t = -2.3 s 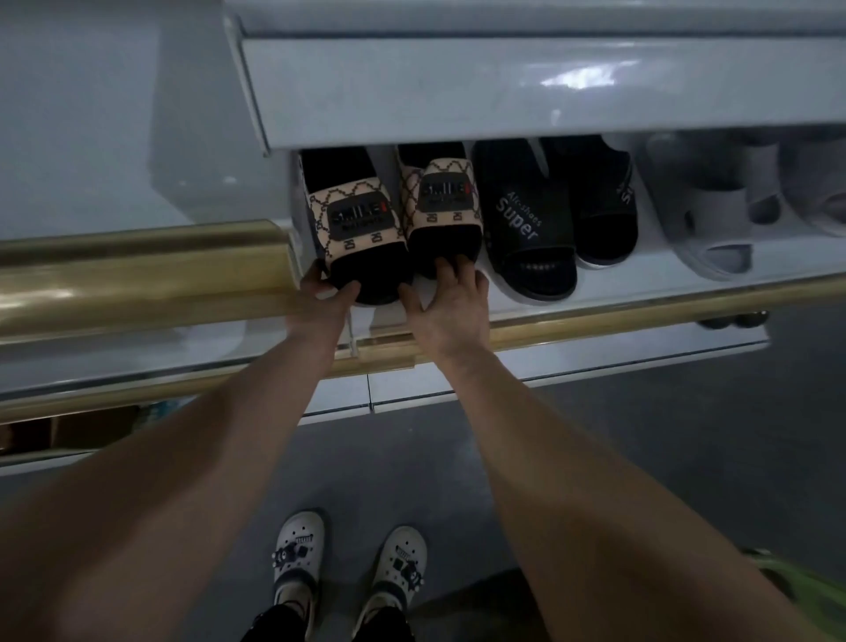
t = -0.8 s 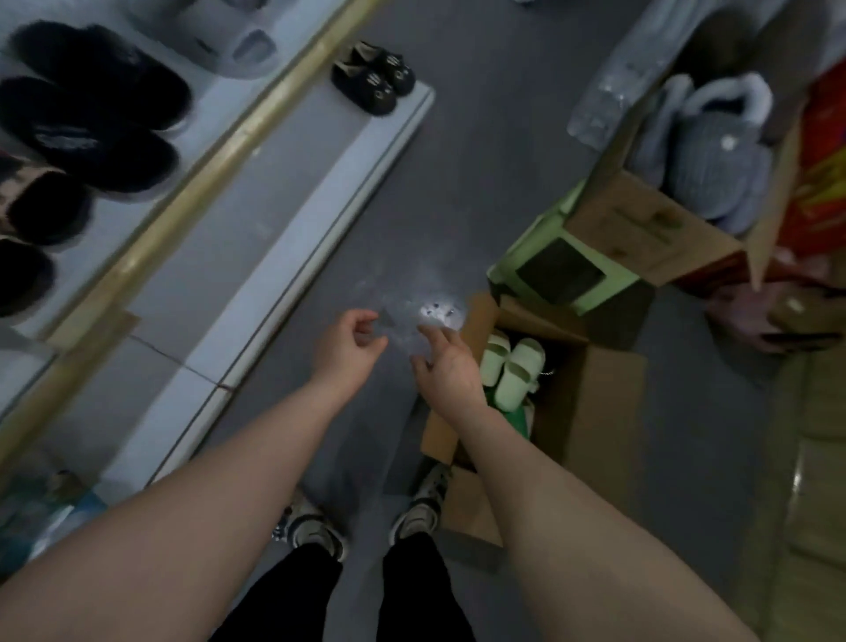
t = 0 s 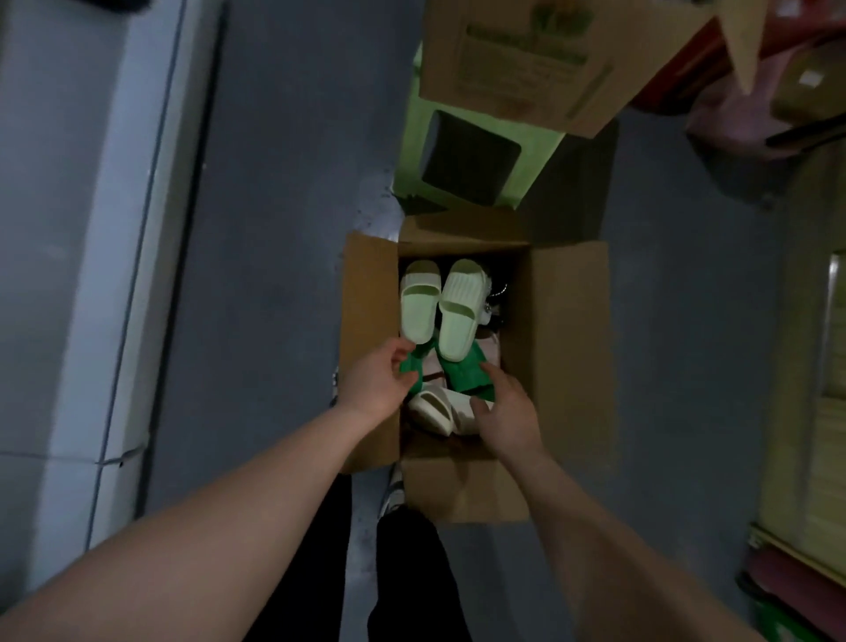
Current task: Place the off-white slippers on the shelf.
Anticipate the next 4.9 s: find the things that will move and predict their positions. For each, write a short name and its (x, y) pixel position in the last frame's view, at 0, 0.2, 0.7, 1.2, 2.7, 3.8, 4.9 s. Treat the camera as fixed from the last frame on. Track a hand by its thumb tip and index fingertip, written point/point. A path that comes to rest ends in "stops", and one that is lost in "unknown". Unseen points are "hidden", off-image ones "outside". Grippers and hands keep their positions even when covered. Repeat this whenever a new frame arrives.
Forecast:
left hand: (417, 368)/(412, 343) (426, 373)/(426, 350) (437, 400)/(434, 385) (429, 418)/(426, 393) (221, 168)/(327, 195) unknown
right hand: (477, 399)/(486, 364) (485, 392)/(494, 364) (488, 422)/(494, 397) (497, 410)/(497, 402) (553, 320)/(667, 48) unknown

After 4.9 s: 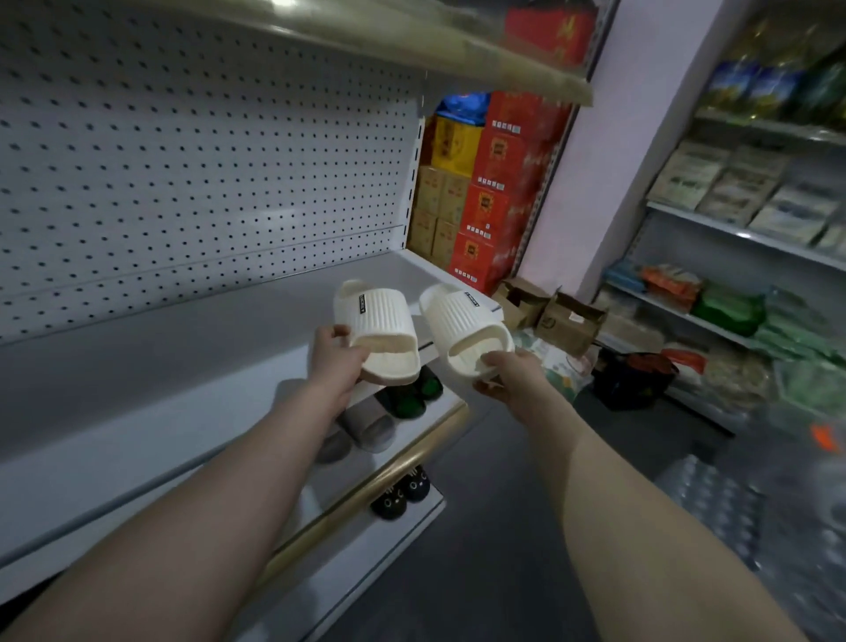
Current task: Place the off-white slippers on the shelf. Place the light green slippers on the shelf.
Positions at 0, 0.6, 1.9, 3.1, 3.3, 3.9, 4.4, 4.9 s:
off-white slipper: (465, 328) (463, 288) (440, 280) stops
off-white slipper: (378, 330) (396, 299) (396, 276) stops
left hand: (363, 353)/(347, 330) (386, 312)/(369, 301) (393, 291)/(374, 275) (566, 445)/(565, 427) (574, 538)/(575, 521) outside outside outside
right hand: (482, 361)/(490, 352) (479, 307)/(491, 297) (474, 289)/(472, 278) (610, 483)/(612, 468) (623, 589)/(625, 568) outside unknown

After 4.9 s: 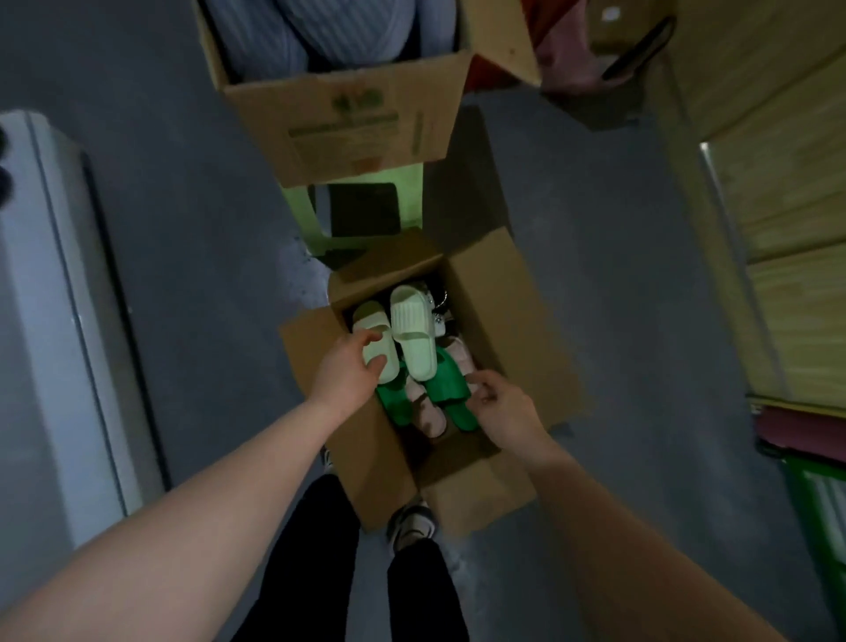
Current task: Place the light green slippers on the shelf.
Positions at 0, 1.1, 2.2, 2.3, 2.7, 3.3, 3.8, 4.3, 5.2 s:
light green ribbed slipper: (375, 338) (378, 348) (389, 364) (385, 365) (380, 326) (394, 319) hidden hidden hidden
light green ribbed slipper: (414, 331) (413, 331) (426, 396) (425, 386) (439, 392) (522, 382) outside hidden hidden
left hand: (383, 351)/(380, 332) (383, 318)/(369, 311) (386, 356)/(379, 347) (377, 349)/(366, 341) (343, 358)/(330, 340) (426, 395)/(417, 380) unknown
right hand: (476, 396)/(467, 380) (416, 332)/(434, 322) (419, 381)/(441, 356) (422, 387)/(441, 356) (473, 370)/(484, 343) (598, 394)/(573, 321) unknown

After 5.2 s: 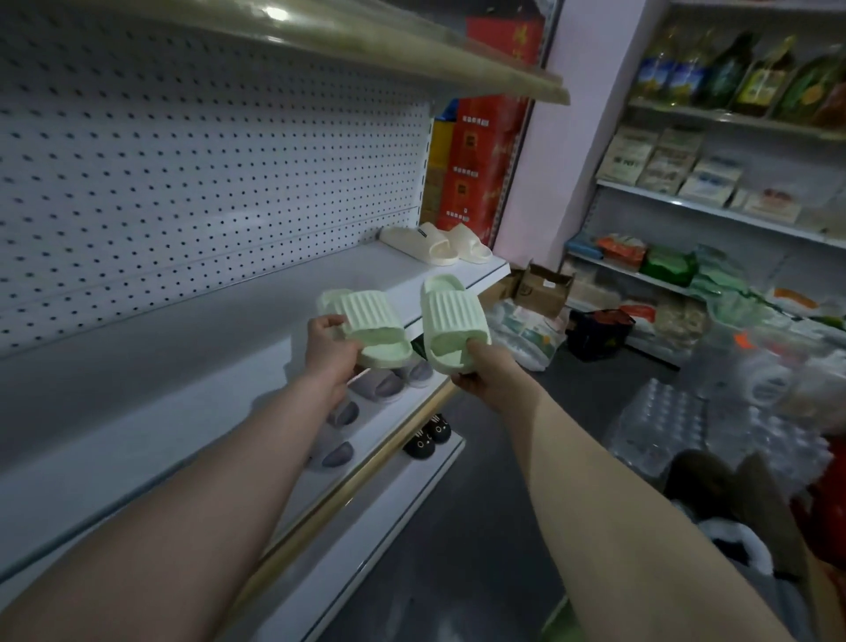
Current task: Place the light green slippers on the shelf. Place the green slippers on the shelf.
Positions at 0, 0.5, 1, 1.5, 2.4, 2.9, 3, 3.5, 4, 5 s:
light green ribbed slipper: (453, 323) (447, 269) (426, 261) (405, 254) stops
light green ribbed slipper: (365, 326) (375, 282) (373, 270) (369, 270) (383, 276) stops
left hand: (356, 350)/(343, 320) (377, 293)/(359, 278) (384, 275)/(365, 265) (373, 281)/(357, 269) (390, 288)/(369, 281) (402, 285)/(389, 276) (409, 286)/(398, 276) (445, 351)/(438, 341) (552, 552)/(553, 540) outside
right hand: (467, 350)/(465, 350) (461, 287)/(462, 288) (444, 279)/(443, 270) (426, 277)/(419, 263) (429, 269)/(418, 260) (443, 279)/(435, 269) (447, 286)/(440, 275) (481, 381)/(478, 362) (580, 620)/(582, 590) outside

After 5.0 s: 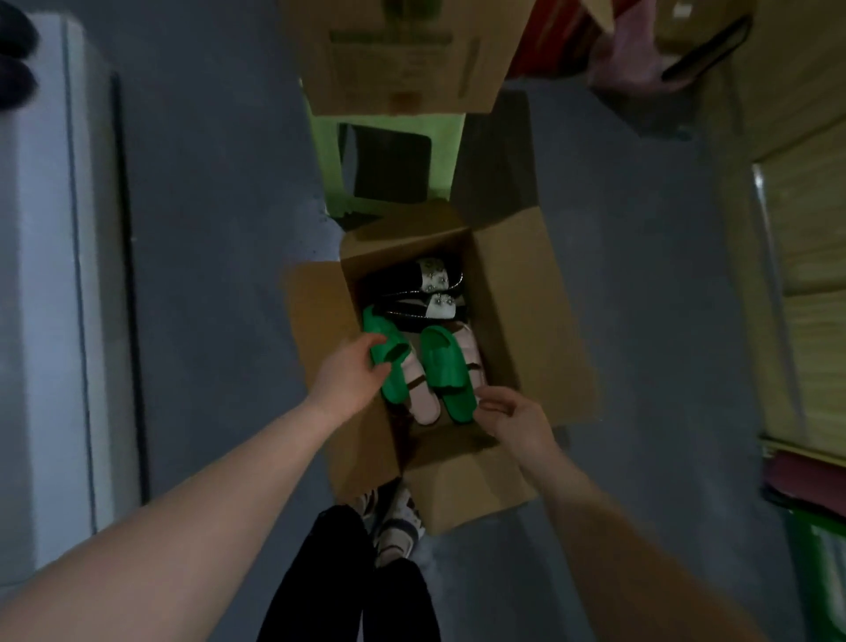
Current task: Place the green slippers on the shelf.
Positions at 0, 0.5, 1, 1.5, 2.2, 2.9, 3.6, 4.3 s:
bright green slipper: (387, 352) (387, 347) (388, 359) (406, 383) (397, 419) (30, 356) hidden hidden
bright green slipper: (447, 372) (442, 360) (438, 360) (449, 381) (490, 431) (589, 309) hidden hidden
left hand: (389, 360)/(387, 333) (413, 347)/(406, 328) (403, 346)/(389, 318) (420, 387)/(397, 329) (408, 358)/(392, 288) outside unknown
right hand: (474, 416)/(475, 398) (453, 370)/(460, 358) (441, 354)/(456, 343) (458, 368)/(463, 366) (519, 388)/(529, 384) outside unknown

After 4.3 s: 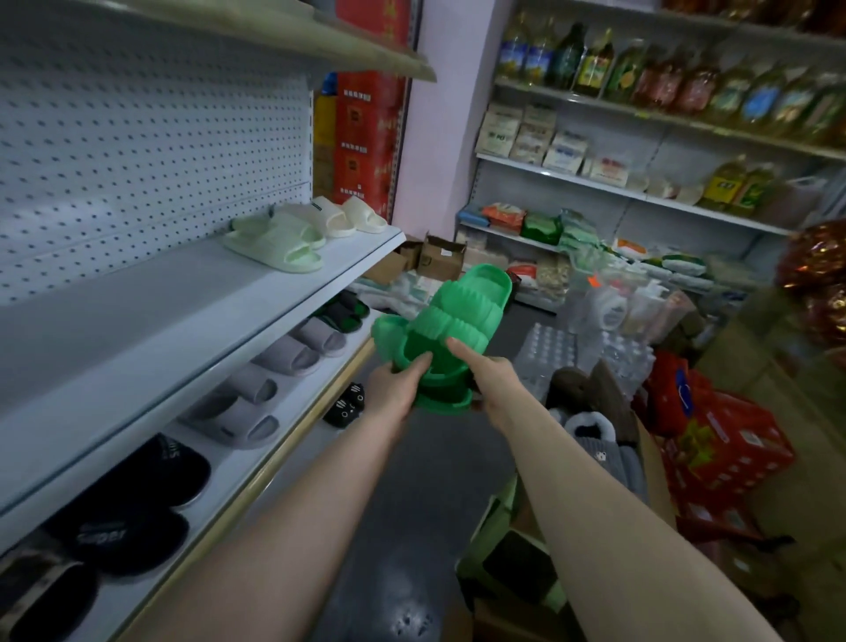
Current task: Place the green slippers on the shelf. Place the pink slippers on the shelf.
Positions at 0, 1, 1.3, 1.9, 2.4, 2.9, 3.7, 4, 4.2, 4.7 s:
bright green slipper: (457, 322) (260, 266) (236, 268) (225, 281) (225, 281) (225, 281) hidden hidden hidden hidden
bright green slipper: (416, 364) (162, 291) (152, 291) (150, 291) (144, 295) (144, 295) hidden hidden hidden hidden
left hand: (438, 353)/(426, 363) (177, 296)/(144, 286) (173, 288)/(132, 284) (178, 297)/(144, 283) (244, 325)/(247, 303) (367, 426)/(372, 410) (517, 639)/(516, 625) outside outside outside
right hand: (447, 344)/(454, 362) (282, 279)/(289, 273) (260, 276)/(264, 271) (280, 274)/(263, 258) (317, 318)/(312, 302) (410, 450)/(405, 427) outside outside outside outside

